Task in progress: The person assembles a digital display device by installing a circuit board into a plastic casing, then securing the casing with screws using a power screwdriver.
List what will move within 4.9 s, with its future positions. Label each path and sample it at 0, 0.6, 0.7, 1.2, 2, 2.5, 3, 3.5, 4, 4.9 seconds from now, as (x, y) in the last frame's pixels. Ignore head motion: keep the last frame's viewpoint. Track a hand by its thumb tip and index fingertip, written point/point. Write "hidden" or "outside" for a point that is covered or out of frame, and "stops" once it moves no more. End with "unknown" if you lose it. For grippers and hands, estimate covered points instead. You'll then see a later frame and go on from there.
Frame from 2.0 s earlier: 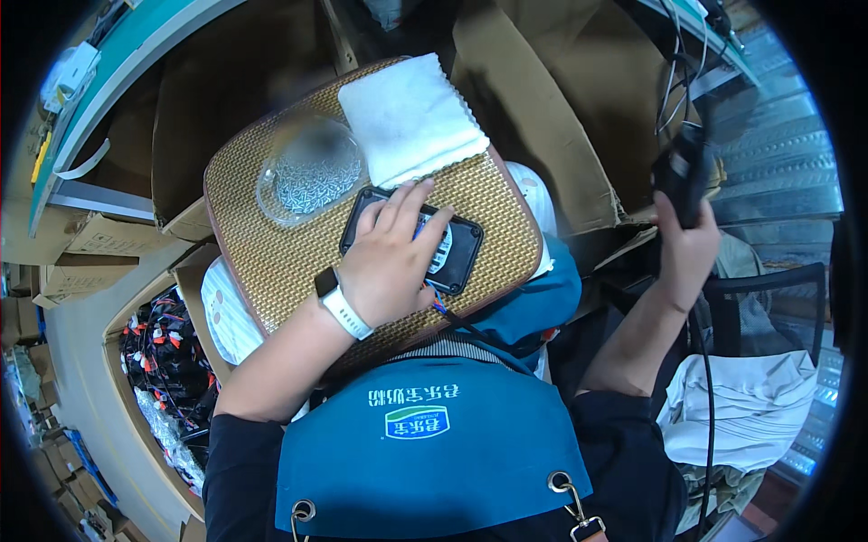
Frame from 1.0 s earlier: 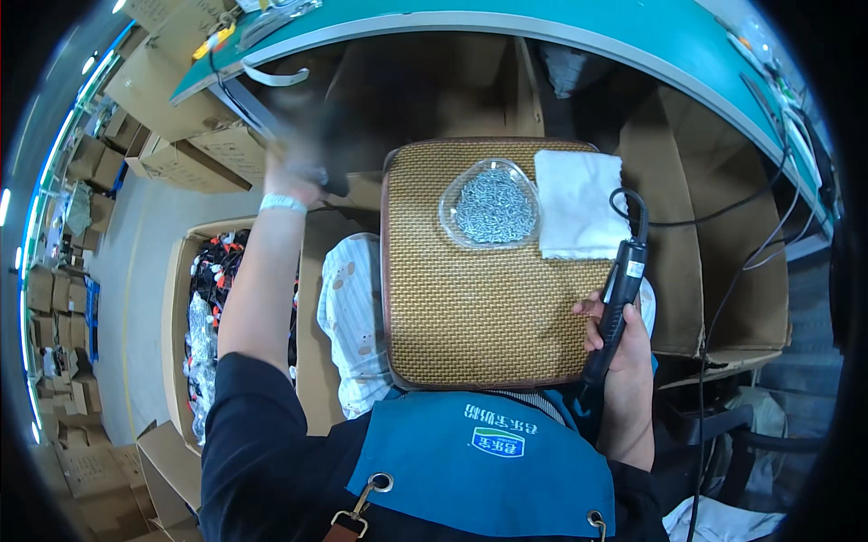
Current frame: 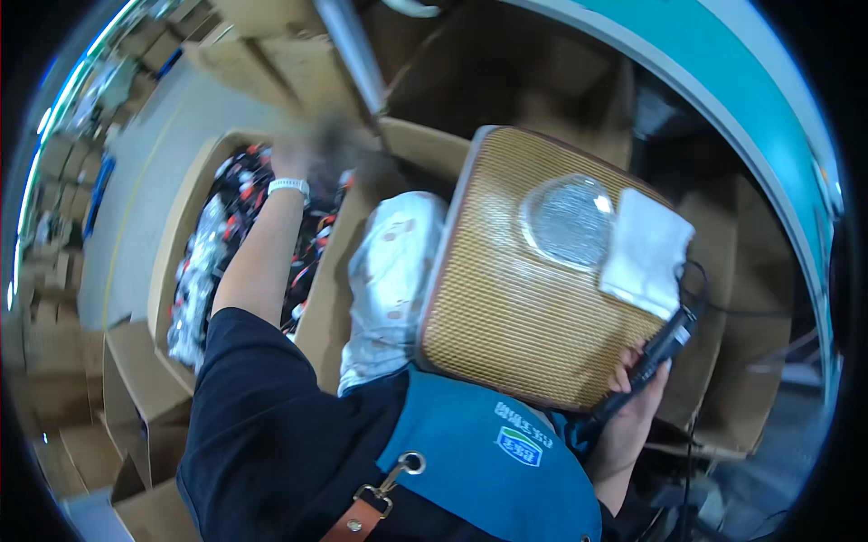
black power screwdriver: (651, 360) (643, 354) (641, 357) (648, 353) (649, 351) (659, 357) (702, 397) (697, 385) (678, 355) (669, 359)
black display unit with cable: (325, 146) (263, 224) hidden hidden hidden hidden hidden hidden hidden hidden
black display unit with cable: hidden hidden hidden hidden (180, 137) (525, 356) (569, 343) (524, 333) (527, 353) (526, 355)
black plastic back cover: hidden hidden hidden hidden (182, 166) (527, 357) (576, 345) (526, 330) (532, 361) (531, 363)
left hand: (289, 140)/(285, 136) (291, 244)/(267, 218) (305, 219)/(294, 184) (304, 233)/(309, 212) (158, 187)/(152, 168) (507, 356)/(499, 339) (544, 384)/(573, 361) (550, 376)/(571, 329) (570, 346)/(581, 327) (570, 347)/(582, 325)
right hand: (663, 356)/(632, 336) (665, 349)/(638, 331) (663, 350)/(639, 331) (665, 348)/(638, 332) (666, 353)/(637, 331) (679, 353)/(646, 334) (715, 405)/(714, 354) (697, 391)/(711, 335) (669, 361)/(679, 305) (648, 361)/(664, 306)

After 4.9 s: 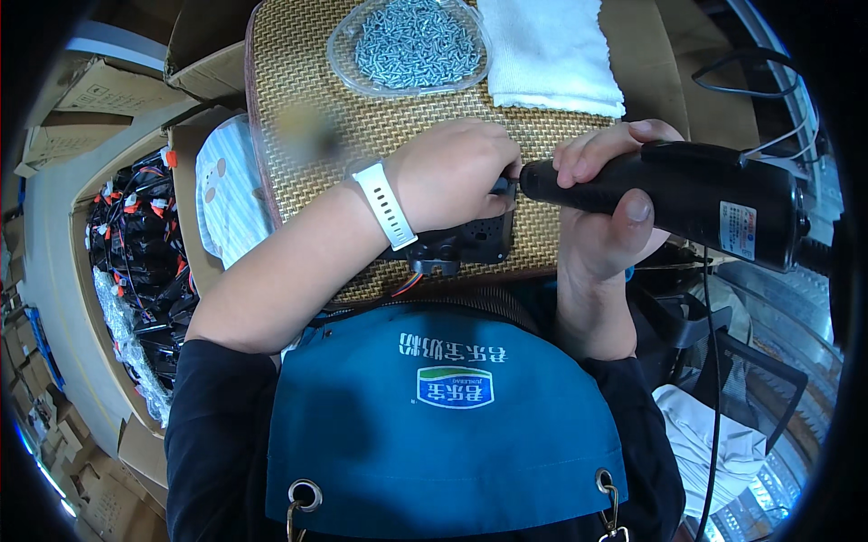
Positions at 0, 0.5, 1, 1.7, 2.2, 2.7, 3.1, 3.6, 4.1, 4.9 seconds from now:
black power screwdriver: (671, 192) (678, 200) (682, 219) (676, 226) (679, 200) (684, 225) (691, 256) (695, 241) (688, 203) (685, 203)
black display unit with cable: (448, 233) (449, 235) (449, 238) (451, 240) (451, 241) (450, 242) (449, 230) (445, 156) (457, 177) (455, 185)
black plastic back cover: (458, 240) (459, 239) (460, 242) (460, 244) (461, 245) (460, 247) (471, 233) (455, 149) (468, 196) (462, 201)
left hand: (504, 201)/(508, 167) (506, 200)/(505, 170) (508, 197)/(515, 164) (510, 202)/(523, 166) (513, 204)/(528, 170) (514, 205)/(526, 174) (456, 257)/(499, 198) (481, 196)/(521, 153) (521, 169)/(526, 163) (523, 170)/(529, 164)
right hand: (639, 203)/(628, 104) (657, 214)/(643, 112) (694, 252)/(673, 132) (649, 244)/(647, 129) (637, 185)/(670, 122) (664, 220)/(678, 130) (701, 311)/(710, 188) (701, 266)/(704, 156) (683, 197)/(681, 120) (665, 174)/(689, 132)

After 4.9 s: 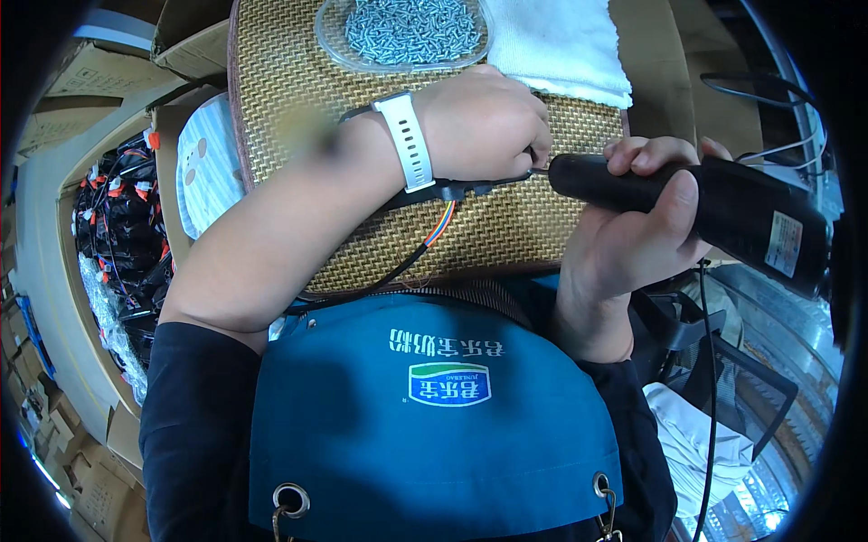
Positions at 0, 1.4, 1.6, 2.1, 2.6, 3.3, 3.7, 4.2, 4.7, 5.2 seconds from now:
black power screwdriver: (698, 206) (472, 214) (447, 220) (422, 261) (578, 205) outside outside outside outside outside
black display unit with cable: (448, 169) (438, 144) (440, 139) (436, 140) (438, 138) (441, 145) (441, 145) (441, 145) (431, 147) (431, 147)
black plastic back cover: (454, 187) (439, 142) (439, 138) (435, 139) (440, 140) (440, 145) (440, 145) (440, 145) (427, 151) (427, 150)
left hand: (521, 157)/(528, 151) (365, 214)/(389, 153) (374, 210)/(393, 148) (374, 207)/(390, 148) (381, 204)/(380, 166) (382, 58)/(378, 43) (356, 92)/(355, 46) (388, 15)/(383, 9) (361, 169)/(340, 124) (365, 167)/(347, 114)
right hand: (681, 172)/(706, 131) (455, 297)/(472, 40) (414, 282)/(433, 50) (366, 302)/(383, 127) (683, 317)/(665, 50) unknown

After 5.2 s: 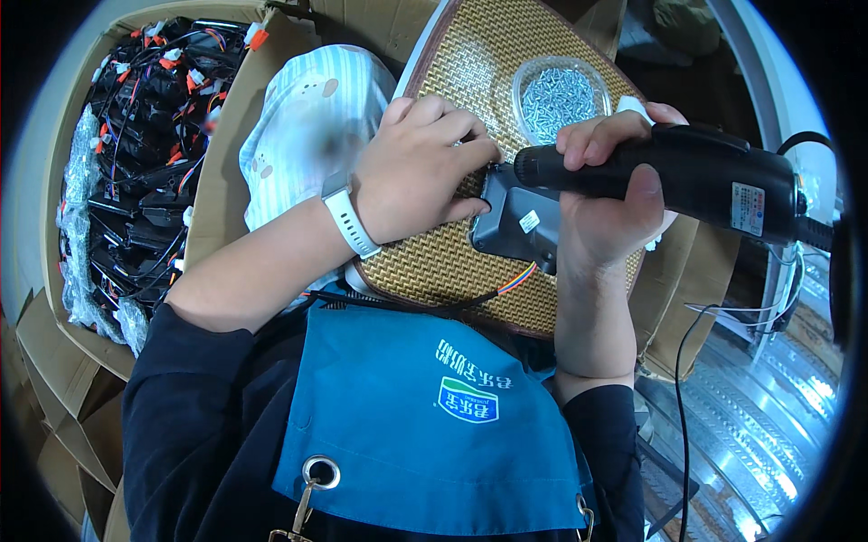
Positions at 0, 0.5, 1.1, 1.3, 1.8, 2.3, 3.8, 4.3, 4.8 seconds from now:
black power screwdriver: (667, 172) (666, 180) (729, 290) (721, 283) (709, 263) (710, 243) (700, 240) (681, 260) (674, 287)
black display unit with cable: (525, 217) (523, 217) (535, 223) (537, 226) (538, 227) (538, 231) (528, 247) (523, 247) (520, 247)
black plastic back cover: (525, 220) (523, 220) (539, 224) (540, 229) (542, 230) (541, 233) (532, 251) (527, 251) (522, 250)
left hand: (470, 204)/(491, 159) (482, 182)/(491, 158) (492, 161)/(505, 154) (493, 165)/(504, 160) (492, 173)/(508, 169) (483, 187)/(512, 177) (457, 211)/(487, 190) (454, 222)/(482, 182) (466, 213)/(472, 181)
right hand: (652, 174)/(644, 91) (629, 174)/(638, 99) (747, 308)/(761, 250) (722, 275)/(739, 240) (704, 243)/(717, 217) (700, 214)/(712, 219) (676, 254)/(678, 152) (654, 303)/(669, 179) (633, 321)/(658, 189)

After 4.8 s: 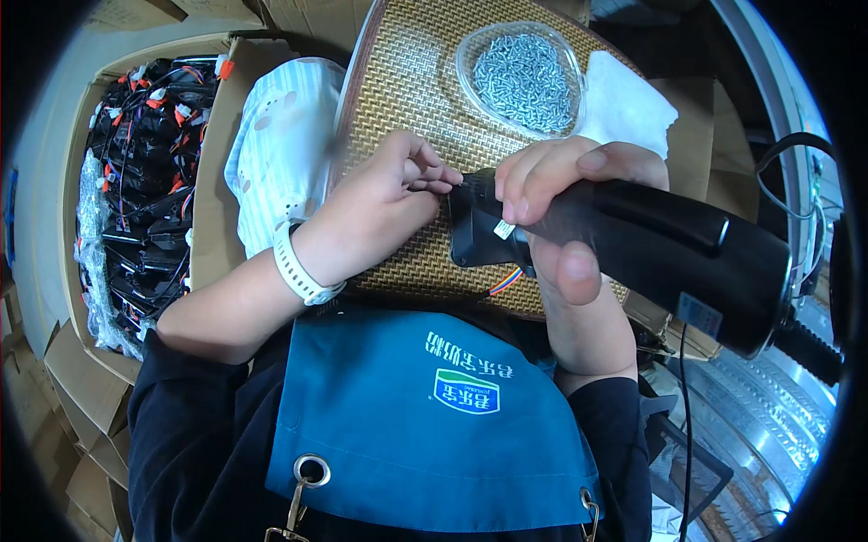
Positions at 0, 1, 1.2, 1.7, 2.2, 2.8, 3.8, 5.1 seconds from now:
black power screwdriver: (644, 244) (694, 276) (708, 300) (717, 317) (711, 279) (703, 285) (715, 326) (694, 330)
black display unit with cable: (499, 228) (529, 222) (539, 226) (556, 237) (536, 251) (530, 250) (516, 259) (533, 277)
black plastic back cover: (499, 230) (520, 222) (523, 223) (538, 232) (515, 256) (510, 254) (496, 256) (509, 278)
left hand: (433, 200)/(435, 166) (448, 180)/(456, 165) (452, 178)/(462, 163) (574, 204)/(586, 159) (544, 239)/(579, 200) (549, 239)/(573, 202) (569, 217)/(564, 207) (549, 241)/(563, 227)
right hand: (591, 293)/(605, 126) (704, 349)/(744, 218) (721, 365)/(763, 265) (730, 342)/(751, 277) (712, 275)/(722, 223) (693, 276)/(712, 222) (726, 346)/(743, 272) (690, 341)/(716, 273)

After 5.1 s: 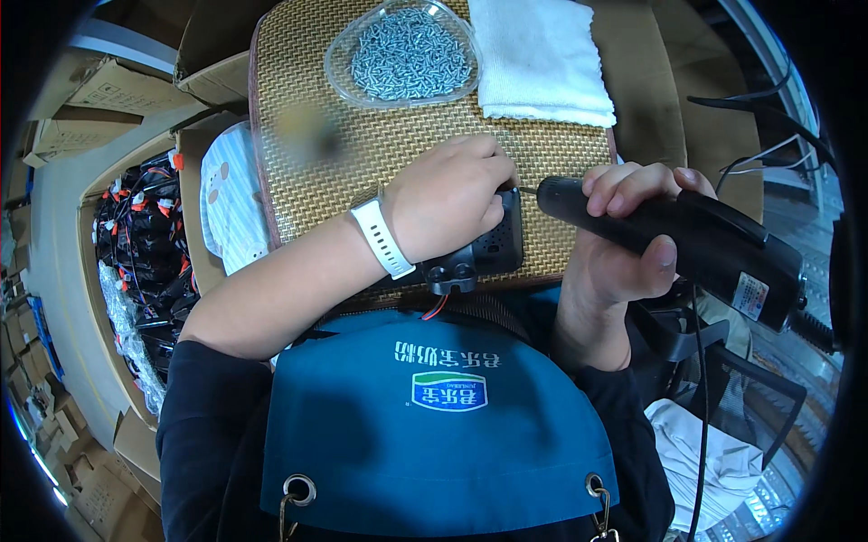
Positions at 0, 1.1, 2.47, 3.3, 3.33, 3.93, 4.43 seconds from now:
black power screwdriver: (678, 238) (670, 239) (716, 287) (682, 243) (682, 247) (774, 271) (723, 241)
black display unit with cable: (454, 244) (458, 245) (482, 259) (482, 259) (482, 259) (457, 222) (94, 174)
black plastic back cover: (468, 251) (465, 252) (446, 238) (468, 173) (476, 177) hidden hidden
left hand: (495, 198)/(507, 178) (501, 203)/(509, 182) (519, 157)/(509, 146) (434, 257)/(496, 210) (444, 259)/(508, 217) (451, 268)/(478, 180) (76, 245)/(151, 88)
right hand: (673, 256)/(685, 154) (670, 256)/(677, 161) (728, 320)/(744, 236) (669, 284)/(632, 168) (661, 302)/(621, 182) (742, 257)/(756, 256) (718, 225)/(723, 200)

